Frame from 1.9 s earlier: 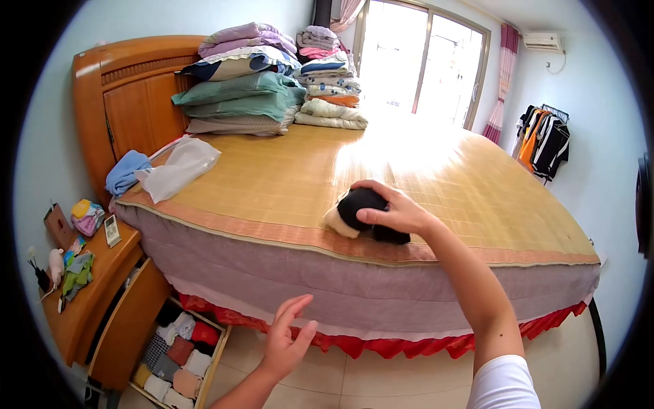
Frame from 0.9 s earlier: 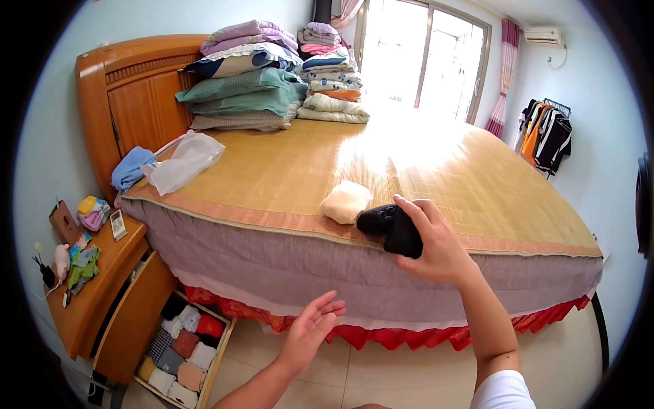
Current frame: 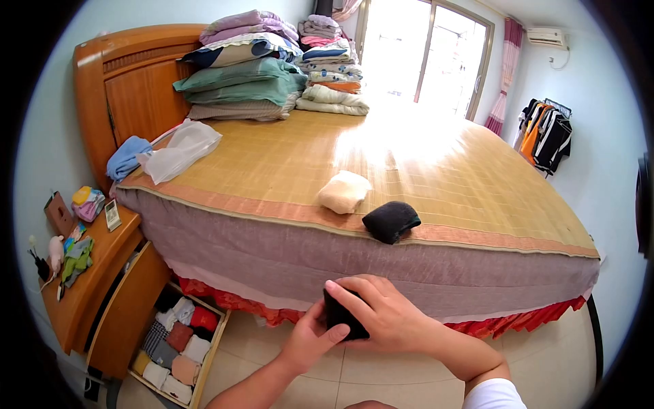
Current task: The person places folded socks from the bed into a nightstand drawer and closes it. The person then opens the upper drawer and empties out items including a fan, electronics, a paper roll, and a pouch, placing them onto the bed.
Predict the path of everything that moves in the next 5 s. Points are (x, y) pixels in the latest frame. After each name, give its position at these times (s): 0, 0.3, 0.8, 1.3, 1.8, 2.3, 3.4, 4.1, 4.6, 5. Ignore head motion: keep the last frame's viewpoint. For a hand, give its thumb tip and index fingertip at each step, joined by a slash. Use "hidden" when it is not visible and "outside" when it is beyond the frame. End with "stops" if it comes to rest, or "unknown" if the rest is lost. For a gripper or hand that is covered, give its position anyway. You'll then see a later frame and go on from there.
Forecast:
folded black socks: (345, 313) (313, 315) (217, 376) (168, 391) (150, 365) (144, 373) hidden hidden hidden hidden
folded black socks: (390, 221) (390, 221) (387, 227) (194, 360) (161, 334) hidden hidden hidden hidden hidden
left hand: (344, 323)/(342, 295) (318, 325)/(310, 300) (217, 377)/(214, 367) (169, 394)/(162, 389) (151, 369)/(142, 361) (141, 377)/(139, 371) (138, 339)/(133, 338) (155, 352)/(143, 346) (185, 370)/(171, 354) (224, 382)/(213, 362)
right hand: (348, 344)/(331, 286) (387, 238)/(409, 191) (390, 238)/(394, 202) (206, 371)/(187, 345) (163, 347)/(164, 319) (142, 328)/(141, 306) (215, 355)/(214, 352) (222, 352)/(220, 350) (213, 316)/(207, 313) (313, 200)/(325, 173)

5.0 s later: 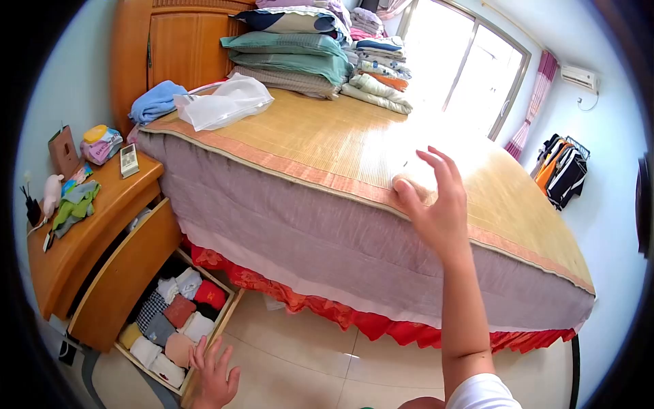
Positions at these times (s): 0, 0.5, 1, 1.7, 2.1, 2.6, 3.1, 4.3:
folded beige socks: (411, 187) (403, 194) (195, 350) (121, 337) (122, 333) hidden hidden hidden
left hand: (234, 371)/(224, 349) (242, 379)/(242, 362) (193, 363)/(188, 350) (122, 345)/(114, 341) (120, 333)/(121, 344) (131, 344)/(116, 332) (137, 337)/(119, 329) (182, 394)/(188, 389)
right hand: (405, 182)/(420, 157) (417, 205)/(424, 179) (202, 344)/(200, 338) (217, 368)/(215, 367) (225, 374)/(223, 371) (231, 382)/(230, 379) (233, 385)/(231, 382) (213, 325)/(217, 327)

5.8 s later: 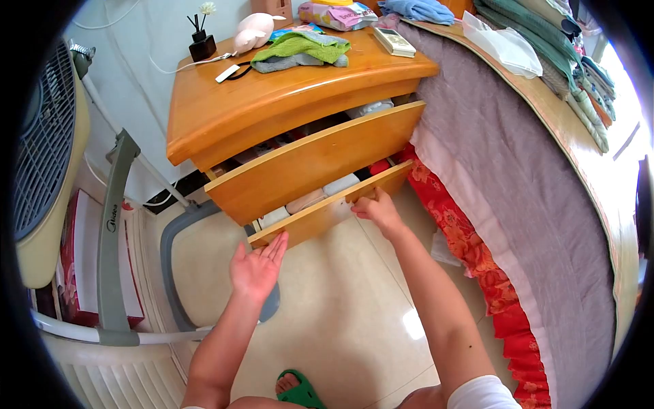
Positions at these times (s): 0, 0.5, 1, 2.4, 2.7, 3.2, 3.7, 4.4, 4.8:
wooden drawer of household items: (315, 161) (315, 161) (315, 161) (311, 146) (326, 158) (351, 164) (349, 168) (339, 180) (344, 185)
left hand: (237, 240)/(274, 237) (217, 222)/(262, 212) (239, 237)/(260, 232) (210, 99)/(207, 100) (206, 96)/(202, 88) (210, 97)/(201, 85) (333, 210)/(340, 216) (334, 205)/(338, 213) (352, 213)/(354, 212)
right hand: (357, 201)/(371, 189) (344, 183)/(358, 169) (354, 202)/(350, 187) (323, 150)/(320, 119) (324, 155)/(329, 140) (361, 193)/(365, 183) (364, 204)/(365, 188) (384, 196)/(376, 185) (390, 206)/(384, 199)

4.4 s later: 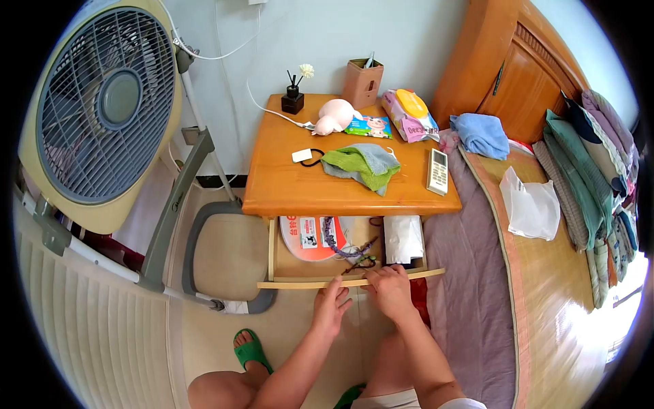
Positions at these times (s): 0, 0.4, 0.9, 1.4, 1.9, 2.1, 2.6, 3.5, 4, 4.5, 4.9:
purple headband: (336, 248) (336, 248) (333, 247) (344, 252) (374, 167) stops
round red and white hand fan: (312, 236) (312, 236) (312, 236) (312, 236) (312, 236) (312, 236) (308, 237) (310, 245) (318, 283) (286, 295) (417, 188)
left hand: (335, 278)/(337, 279) (343, 287)/(347, 285) (358, 302)/(357, 300) (302, 276)/(301, 270) (311, 272)/(314, 265) (321, 270)/(327, 263) (319, 274)/(313, 260) (314, 280)/(307, 267) (284, 276)/(264, 254) (243, 285)/(227, 244) (265, 255)/(272, 240)
right hand: (369, 286)/(368, 277) (369, 294)/(368, 288) (344, 258)/(349, 251) (371, 269)/(366, 260) (406, 192)/(401, 180) (386, 224)/(383, 205) (334, 269)/(323, 230) (348, 228)/(348, 217) (332, 247)/(338, 247) (379, 278)/(380, 276) (475, 278)/(473, 274)

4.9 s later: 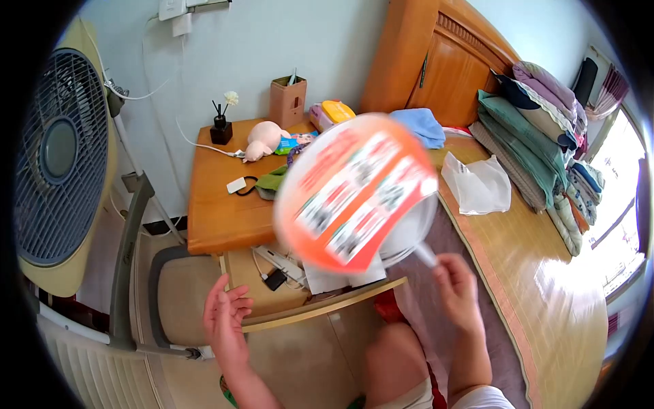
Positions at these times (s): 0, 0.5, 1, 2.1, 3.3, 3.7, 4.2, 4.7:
round red and white hand fan: (355, 194) (502, 210) (499, 215) stops
white electronic device with cable and black charger: (283, 265) (283, 265) (277, 266) (284, 268) (281, 274) (276, 274) (282, 277) (588, 108)
left hand: (218, 292)/(223, 276) (238, 291)/(231, 278) (241, 293)/(232, 281) (237, 301)/(227, 287) (246, 304)/(236, 289) (249, 302)/(239, 288) (190, 300)/(190, 286) (260, 289)/(252, 274)
right hand: (437, 267)/(434, 264) (521, 276)/(528, 258) (294, 291)/(288, 260) (273, 286)/(286, 256) (299, 301)/(292, 277) (288, 300)/(292, 285) (300, 304)/(297, 282) (547, 96)/(551, 86)

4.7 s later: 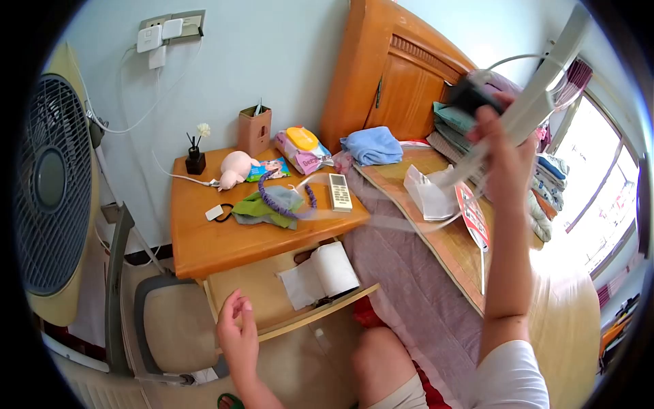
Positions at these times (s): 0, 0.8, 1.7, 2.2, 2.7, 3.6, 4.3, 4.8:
white electronic device with cable and black charger: (521, 112) (475, 219) (467, 200) stops
white paper roll: (334, 269) (334, 269) (322, 264) (446, 223) (468, 233) stops
purple pouch with star emblem: hidden hidden hidden (327, 273) (327, 273) (317, 271) (370, 255) (427, 226)
left hand: (246, 304)/(238, 292) (269, 306)/(257, 290) (285, 315)/(271, 298) (290, 309)/(277, 291) (286, 310)/(272, 294) (291, 318)/(276, 301) (288, 316)/(273, 297) (288, 314)/(273, 296)
right hand: (480, 110)/(487, 99) (485, 196)/(495, 183) (327, 290)/(342, 245) (451, 248)/(474, 201) (466, 250)/(475, 220) (313, 291)/(331, 262) (383, 277)/(390, 232) (427, 245)/(438, 216)

